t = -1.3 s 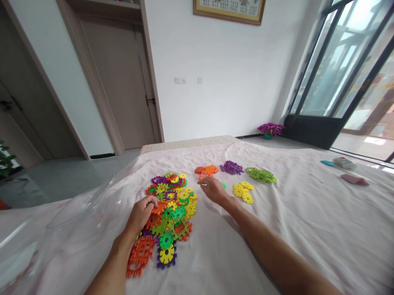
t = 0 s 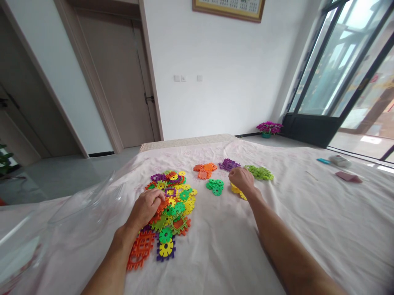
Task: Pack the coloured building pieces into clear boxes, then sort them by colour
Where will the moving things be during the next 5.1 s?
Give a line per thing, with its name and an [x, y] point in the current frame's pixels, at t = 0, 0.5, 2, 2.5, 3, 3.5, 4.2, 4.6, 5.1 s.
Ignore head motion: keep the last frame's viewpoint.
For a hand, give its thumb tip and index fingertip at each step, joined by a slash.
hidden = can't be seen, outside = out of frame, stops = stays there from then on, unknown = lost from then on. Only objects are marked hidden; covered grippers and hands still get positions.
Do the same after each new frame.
yellow gear piece: hidden hidden [195, 196] [205, 183] hidden hidden hidden hidden hidden
green round gear piece: hidden hidden hidden [195, 196] [195, 196] [195, 196] [195, 196] [201, 188] hidden
left hand: [160, 200]/[165, 202] [176, 245]/[180, 203] [169, 192]/[166, 194] [151, 197]/[152, 192] stops
right hand: [233, 175]/[230, 176] [195, 199]/[192, 193] [198, 202]/[194, 193] [208, 181]/[203, 180] [235, 179]/[234, 179] [232, 188]/[230, 180] [196, 203]/[192, 194] [202, 184]/[200, 187] [197, 201]/[194, 187]

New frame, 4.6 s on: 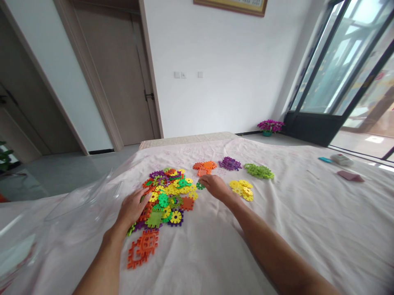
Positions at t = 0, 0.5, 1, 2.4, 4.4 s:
pile of mixed coloured building pieces: [163, 203] [163, 203] [163, 203] [163, 203] [171, 200]
left hand: [149, 194]/[150, 190] [149, 194]/[149, 189] [149, 194]/[149, 189] [150, 193]/[149, 189] [151, 187]/[148, 180]
right hand: [202, 182]/[200, 184] [196, 199]/[193, 185] [191, 202]/[188, 189] [189, 204]/[188, 193] [191, 194]/[189, 191]

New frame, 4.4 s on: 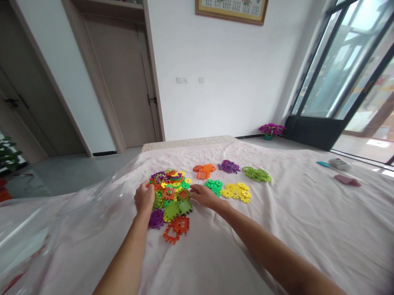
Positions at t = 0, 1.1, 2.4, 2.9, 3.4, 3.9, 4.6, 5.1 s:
lime green square piece: [184, 206] [184, 206] [209, 178] [257, 173] hidden hidden hidden hidden
lime green square piece: [172, 211] [172, 211] [172, 211] [172, 211] [172, 211] [192, 186] [245, 171] hidden
lime green square piece: hidden [159, 200] [159, 200] [159, 200] [159, 200] [159, 200] [157, 200] [158, 191]
left hand: [152, 188]/[149, 181] [152, 191]/[154, 188] [152, 191]/[154, 188] [152, 191]/[154, 188] [153, 193]/[155, 187] [153, 191]/[154, 186] [161, 208]/[160, 192] [162, 195]/[158, 193]
right hand: [190, 195]/[188, 193] [250, 172]/[248, 167] [211, 179]/[209, 174] [254, 172]/[260, 167] [181, 215]/[174, 204] [198, 187]/[194, 181] [247, 173]/[244, 167] [216, 182]/[209, 182]

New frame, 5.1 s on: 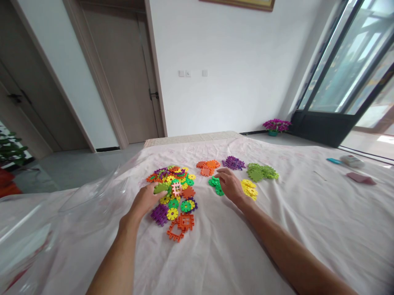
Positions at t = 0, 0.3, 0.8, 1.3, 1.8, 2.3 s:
lime green square piece: [161, 188] [164, 182] [188, 197] [238, 168] hidden hidden
left hand: [165, 192]/[161, 190] [167, 182]/[168, 189] [187, 199]/[189, 195] [150, 188]/[151, 185] [151, 191]/[152, 188] [151, 191]/[153, 188]
right hand: [221, 179]/[214, 179] [211, 184]/[205, 183] [196, 196]/[192, 191] [243, 167]/[239, 163] [246, 172]/[244, 169] [240, 171]/[239, 167]

